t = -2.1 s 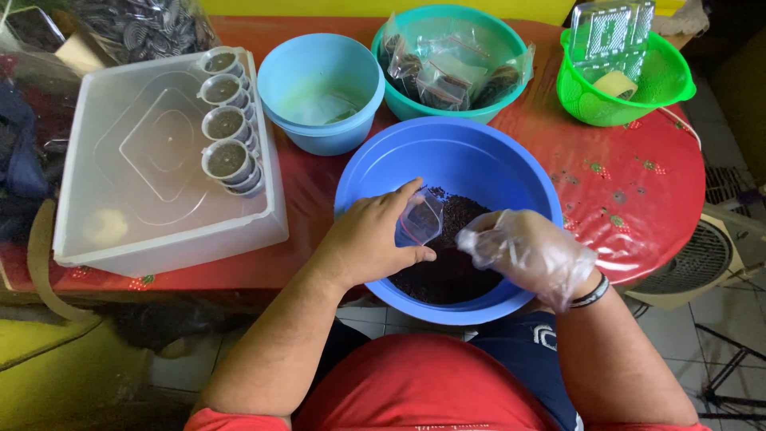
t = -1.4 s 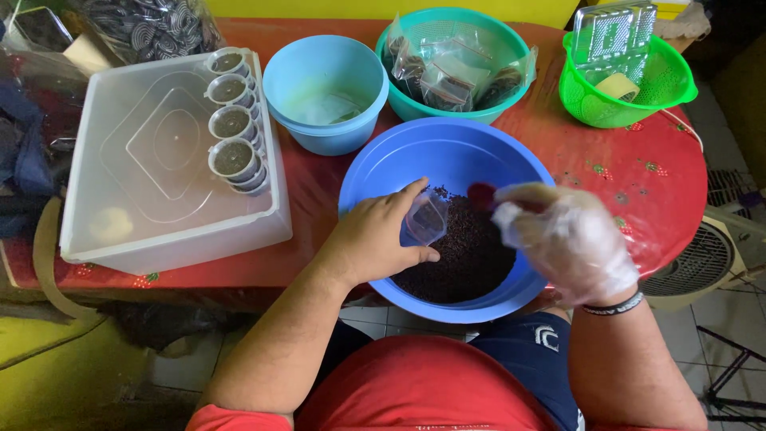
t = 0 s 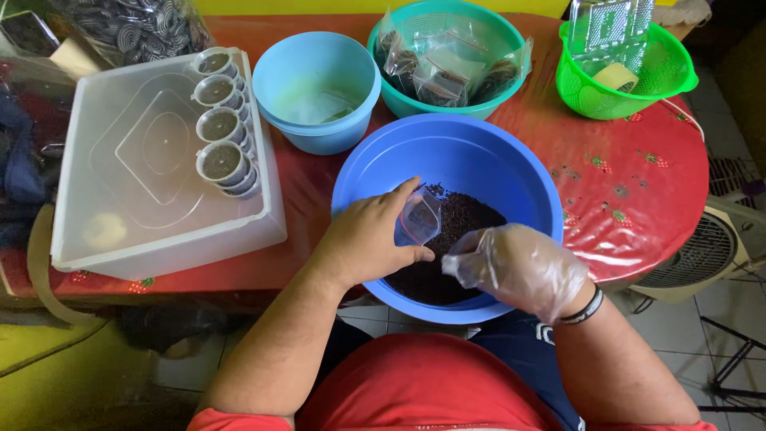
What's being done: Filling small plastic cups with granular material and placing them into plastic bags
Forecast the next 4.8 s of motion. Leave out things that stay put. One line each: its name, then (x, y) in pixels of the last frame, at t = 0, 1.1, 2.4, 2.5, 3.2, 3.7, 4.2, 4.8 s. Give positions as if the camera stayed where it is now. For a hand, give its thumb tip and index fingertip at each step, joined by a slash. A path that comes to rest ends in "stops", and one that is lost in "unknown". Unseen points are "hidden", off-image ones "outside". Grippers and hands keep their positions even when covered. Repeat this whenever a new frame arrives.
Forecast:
red plastic spoon: hidden hidden (467, 236) (481, 214) (475, 207) (471, 202) (472, 198) (474, 194)
right hand: (453, 265)/(459, 271) (461, 266)/(454, 252) (499, 200)/(485, 216) (519, 184)/(506, 195) (461, 261)/(456, 252) (511, 200)/(508, 181) (467, 267)/(458, 251) (530, 186)/(514, 181)

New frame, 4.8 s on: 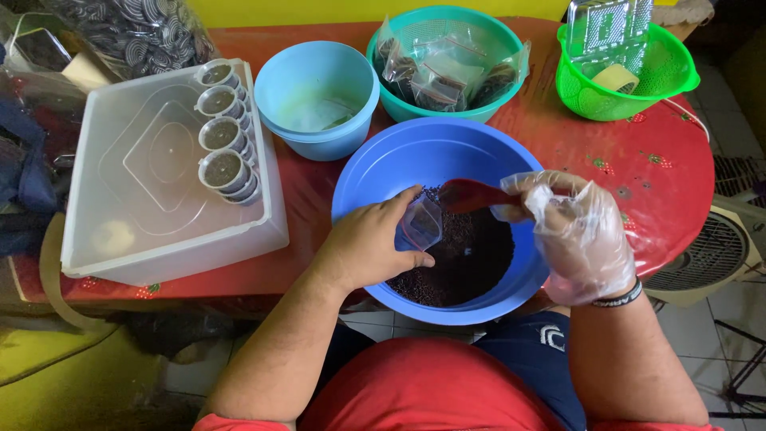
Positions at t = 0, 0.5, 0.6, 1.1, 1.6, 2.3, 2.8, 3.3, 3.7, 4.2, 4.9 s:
red plastic spoon: (470, 196) (455, 253) (452, 263) (466, 204) (474, 202) (484, 200) (458, 262) (457, 258) (457, 256) (482, 195) (483, 203)
right hand: (525, 188)/(510, 183) (443, 255)/(456, 272) (460, 236)/(460, 252) (531, 194)/(513, 191) (458, 265)/(452, 247) (508, 201)/(509, 194) (475, 236)/(465, 244) (480, 214)/(480, 205) (477, 228)/(473, 240) (510, 202)/(501, 200) (532, 188)/(515, 194)

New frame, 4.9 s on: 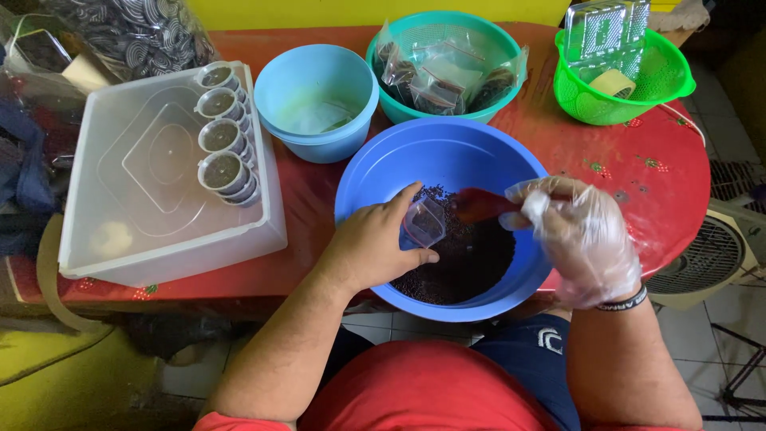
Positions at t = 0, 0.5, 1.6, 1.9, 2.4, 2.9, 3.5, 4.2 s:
small clear plastic bag: (424, 224) (424, 225) (427, 226) (427, 225) (427, 226) (426, 227) (427, 226) (439, 225)
red plastic spoon: (481, 206) hidden (457, 263) (488, 214) (484, 212) (480, 209) (446, 264) (448, 261)
left hand: (435, 258)/(419, 183) (433, 259)/(419, 185) (438, 260)/(420, 185) (436, 261)/(423, 184) (435, 261)/(424, 187) (435, 263)/(422, 188) (439, 262)/(424, 186) (441, 274)/(440, 191)
right hand: (530, 191)/(513, 197) (456, 273)/(451, 255) (466, 237)/(461, 245) (529, 188)/(510, 196) (451, 251)/(448, 243) (522, 195)/(509, 197) (463, 251)/(439, 215) (457, 250)/(447, 236)

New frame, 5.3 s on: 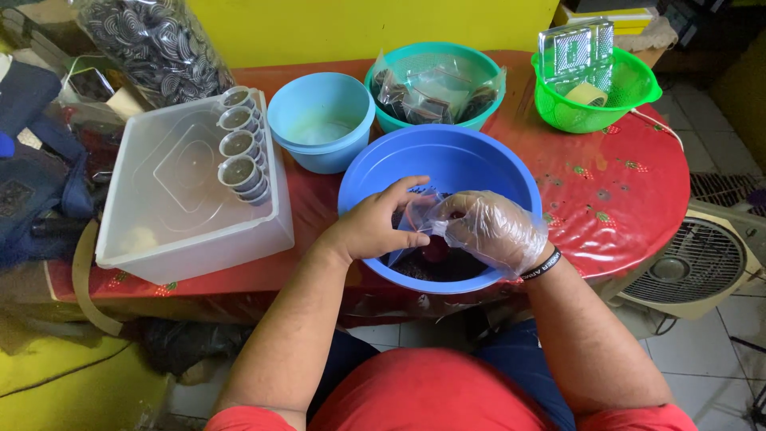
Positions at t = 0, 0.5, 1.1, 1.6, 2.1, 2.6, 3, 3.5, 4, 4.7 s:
small clear plastic bag: (419, 215) (412, 209) (411, 209) (414, 208) (415, 203) (414, 204) (414, 202) stops
red plastic spoon: (437, 247) (448, 250) (453, 214) (458, 184) (455, 193) (453, 201) (454, 178) (437, 229) (450, 174) (454, 182)
left hand: (427, 244)/(428, 180) (422, 228)/(414, 180) (422, 234)/(414, 186) (433, 238)/(413, 184) (431, 229)/(413, 182) (425, 238)/(414, 174) (427, 231)/(410, 169) (430, 220)/(408, 167) (432, 225)/(407, 165) (428, 223)/(404, 161)
right hand: (445, 227)/(439, 220) (445, 226)/(436, 213) (443, 233)/(441, 224) (486, 165)/(480, 170) (449, 217)/(447, 211) (475, 185)/(467, 186) (481, 179)/(473, 179) (452, 206)/(444, 213) (480, 178)/(473, 174) (482, 176)/(472, 175)

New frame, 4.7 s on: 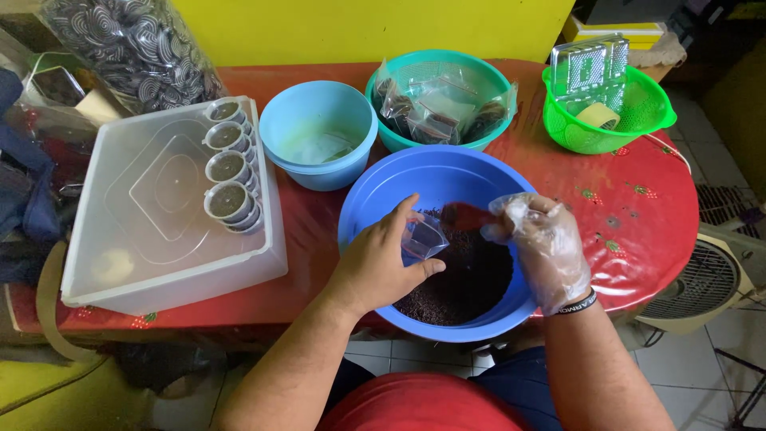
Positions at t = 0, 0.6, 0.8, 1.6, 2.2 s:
red plastic spoon: (467, 217) (453, 258) (448, 271) (450, 282) (459, 211)
right hand: (498, 213)/(487, 210) (455, 249)/(451, 248) (462, 245)/(457, 256) (461, 267)/(452, 258) (496, 214)/(484, 213)

